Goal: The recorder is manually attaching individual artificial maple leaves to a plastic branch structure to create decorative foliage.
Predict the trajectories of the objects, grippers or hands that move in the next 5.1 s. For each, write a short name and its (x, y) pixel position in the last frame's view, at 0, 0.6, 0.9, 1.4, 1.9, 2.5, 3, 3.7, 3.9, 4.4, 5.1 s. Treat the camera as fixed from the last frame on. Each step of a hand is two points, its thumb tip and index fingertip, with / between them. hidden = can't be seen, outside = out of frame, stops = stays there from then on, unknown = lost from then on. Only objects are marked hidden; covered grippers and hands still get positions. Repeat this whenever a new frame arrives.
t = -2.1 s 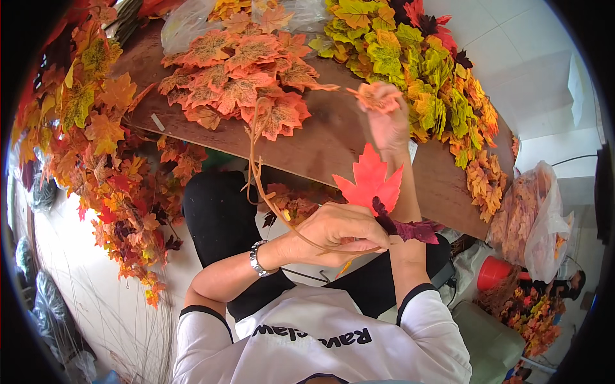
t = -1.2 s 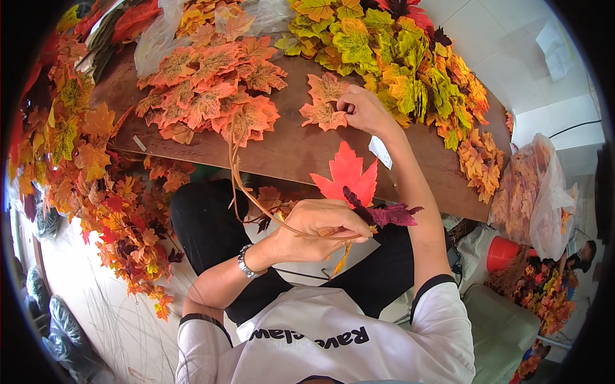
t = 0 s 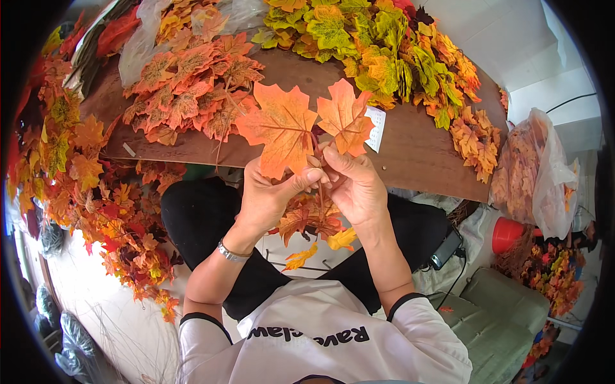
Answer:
brown plastic branch with maple leaves: (315, 182) (310, 182) (302, 171) (290, 179) (262, 173) (236, 178) (242, 186) (277, 159) (282, 179) (289, 176) (288, 175)
coral speckled maple leaf pair: (307, 123) (315, 123) (329, 120) (309, 178) (304, 199) (275, 186) (297, 202) (305, 141) (296, 134) hidden hidden
orange-yellow maple leaf pair: hidden hidden hidden hidden hidden hidden hidden (333, 205) (319, 124) (321, 129) (320, 134)
left hand: (316, 171)/(316, 164) (310, 168)/(310, 157) (303, 158)/(307, 150) (298, 174)/(297, 169) (288, 189)/(288, 187) (271, 200)/(275, 192) (283, 185)/(287, 184) (295, 153)/(292, 146) (310, 161)/(305, 155) (314, 163)/(314, 162) (316, 163)/(317, 167)
right hand: (337, 147)/(326, 144) (331, 166)/(323, 169) (330, 156)/(309, 147) (317, 181)/(292, 180) (312, 85)/(300, 88) (201, 25)/(205, 21) (203, 28)/(207, 25) (328, 161)/(323, 141) (337, 139)/(324, 137) (339, 144)/(321, 152) (340, 147)/(323, 155)

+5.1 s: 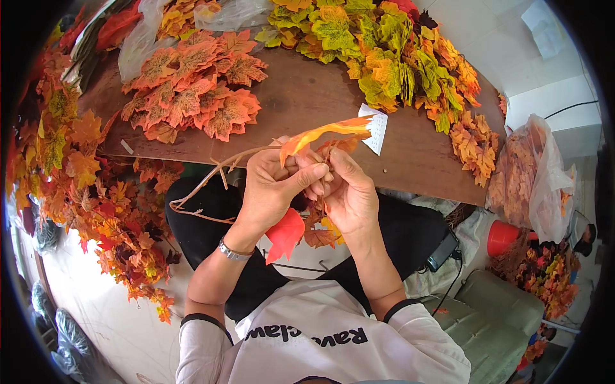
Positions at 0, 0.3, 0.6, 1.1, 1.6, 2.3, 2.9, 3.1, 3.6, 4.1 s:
brown plastic branch with maple leaves: (293, 178) (293, 177) (291, 174) (300, 152) (299, 154) (326, 207) (293, 197) (284, 229) (295, 224) (312, 206)
coral speckled maple leaf pair: hidden hidden hidden (326, 147) (338, 158) (303, 174) (304, 208) (320, 287) (314, 303) (334, 268)
orange-yellow maple leaf pair: (327, 136) (322, 141) (320, 134) (327, 191) (327, 195) (314, 248) (269, 240) (257, 292) (265, 272) (284, 257)
left hand: (322, 166)/(322, 170) (318, 165)/(319, 161) (316, 162)/(313, 156) (307, 176)/(303, 162) (293, 148)/(307, 138) (322, 216)/(323, 220) (282, 204)/(287, 191) (272, 243)/(282, 238) (284, 215)/(288, 208) (303, 201)/(305, 199)
right hand: (346, 151)/(329, 158) (340, 159)/(330, 160) (336, 164)/(327, 162) (330, 190)/(330, 184) (331, 204)/(337, 183) (339, 187)/(321, 179) (302, 156)/(289, 117) (300, 144)/(270, 112) (317, 252)/(307, 239) (408, 58)/(403, 53)

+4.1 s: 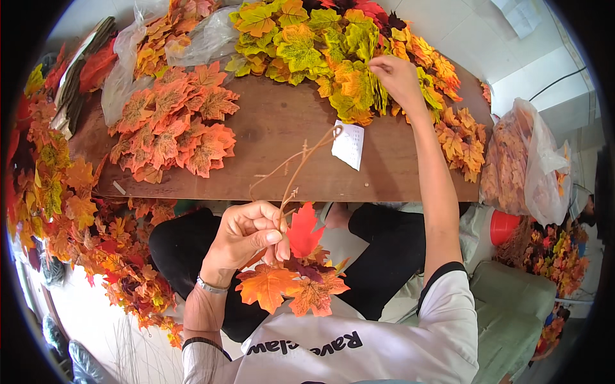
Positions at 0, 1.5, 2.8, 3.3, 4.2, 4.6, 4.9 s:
brown plastic branch with maple leaves: (288, 235) (280, 234) (276, 229) (279, 224) (270, 221) stops
coral speckled maple leaf pair: (315, 291) (307, 283) (306, 277) (312, 272) (305, 289) stops
orange-yellow maple leaf pair: (267, 285) (262, 281) (261, 278) (268, 273) stops
left hand: (278, 232)/(281, 229) (272, 228)/(275, 223) (270, 229)/(273, 224) (270, 214)/(274, 212) (264, 198)/(267, 191) stops
right hand: (377, 66)/(371, 62) (360, 25)/(355, 22) (329, 49)/(317, 44) (352, 23)/(349, 20) (291, 180)/(274, 178) (294, 182)/(271, 183) (295, 180)/(273, 184)

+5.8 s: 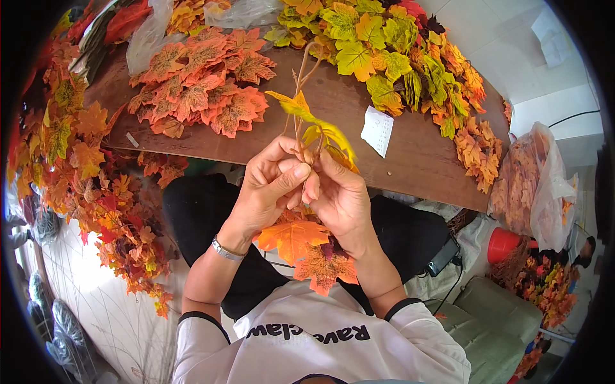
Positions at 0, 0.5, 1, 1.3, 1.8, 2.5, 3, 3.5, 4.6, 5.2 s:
brown plastic branch with maple leaves: (304, 188) (303, 189) (304, 189) (304, 190) (303, 190) (302, 190) (302, 191) (311, 223) (321, 195) (310, 193)
coral speckled maple leaf pair: (325, 270) (324, 270) (322, 271) (321, 273) (320, 275) (318, 276) (318, 277) (329, 282) (336, 247) (338, 254)
orange-yellow maple leaf pair: (292, 239) (292, 240) (292, 241) (291, 242) (291, 242) (297, 240) (298, 240) (292, 250) (303, 228) (306, 245)
yellow-green maple leaf pair: (317, 126) (321, 128) (330, 124) (313, 132) (312, 131) (315, 128) (310, 135) (310, 161) (335, 181) (327, 187)
right hand: (333, 155)/(311, 151) (331, 157)/(312, 152) (333, 158)/(313, 149) (333, 160)/(316, 151) (332, 158)/(314, 149) (330, 156)/(313, 151) (332, 160)/(316, 151) (331, 184)/(316, 164) (336, 189)/(355, 155) (317, 179)/(310, 171)

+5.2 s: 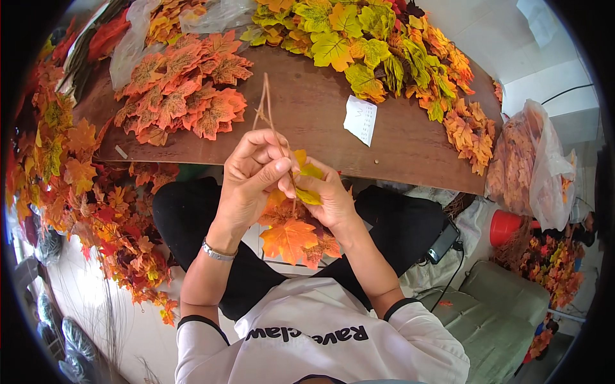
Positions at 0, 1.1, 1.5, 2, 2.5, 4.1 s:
brown plastic branch with maple leaves: (291, 187) (301, 186) (311, 179) (316, 162) (320, 170) (288, 194)
coral speckled maple leaf pair: (322, 248) (336, 229) (346, 214) (353, 183) (354, 193) (322, 231)
orange-yellow maple leaf pair: (288, 240) (298, 234) (308, 218) (318, 185) (322, 199) (285, 240)
yellow-green maple leaf pair: (307, 180) (321, 159) (327, 157) (332, 154) (336, 155) hidden
golden yellow leaf pair with orange tips: hidden hidden hidden (456, 56) (460, 35) (287, 133)
left hand: (285, 161)/(283, 143) (292, 170)/(286, 165) (295, 164)/(289, 160) (304, 154)/(293, 154) (308, 158)/(300, 154) (284, 165)/(276, 165)
right hand: (298, 172)/(292, 165) (421, 95)/(414, 90) (466, 62)/(463, 63) (458, 46)/(456, 44) (476, 42)/(476, 43) (314, 146)/(303, 143)

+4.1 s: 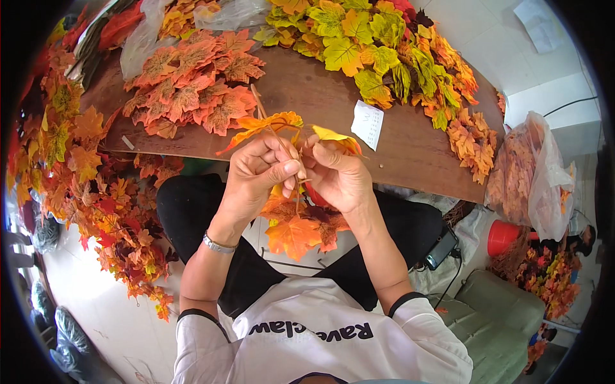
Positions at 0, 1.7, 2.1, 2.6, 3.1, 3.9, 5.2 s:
brown plastic branch with maple leaves: (298, 192) (289, 193) (290, 191) (281, 194) (271, 184) (262, 198) (251, 244)
coral speckled maple leaf pair: (330, 228) (317, 230) hidden hidden hidden hidden hidden
orange-yellow maple leaf pair: (293, 236) (285, 235) (287, 223) (276, 233) hidden hidden hidden
yellow-green maple leaf pair: hidden hidden hidden hidden hidden (245, 167) (261, 245)
golden yellow leaf pair with orange tips: (298, 132) (290, 131) (294, 131) (297, 135) (286, 196) (279, 234) (237, 208)
coral speckled maple leaf pair: hidden hidden hidden hidden hidden (195, 68) (274, 98)
left hand: (295, 163)/(287, 163) (294, 161)/(285, 157) (297, 156)/(299, 155) (283, 146)/(278, 139) (263, 148)/(259, 135) (272, 213)/(280, 204) (221, 182)/(228, 180)
right hand: (324, 147)/(313, 143) (309, 164)/(299, 158) (310, 147)/(300, 144) (311, 151)/(298, 149) (308, 194)/(279, 180) (192, 62)/(196, 54) (328, 86)/(333, 91)

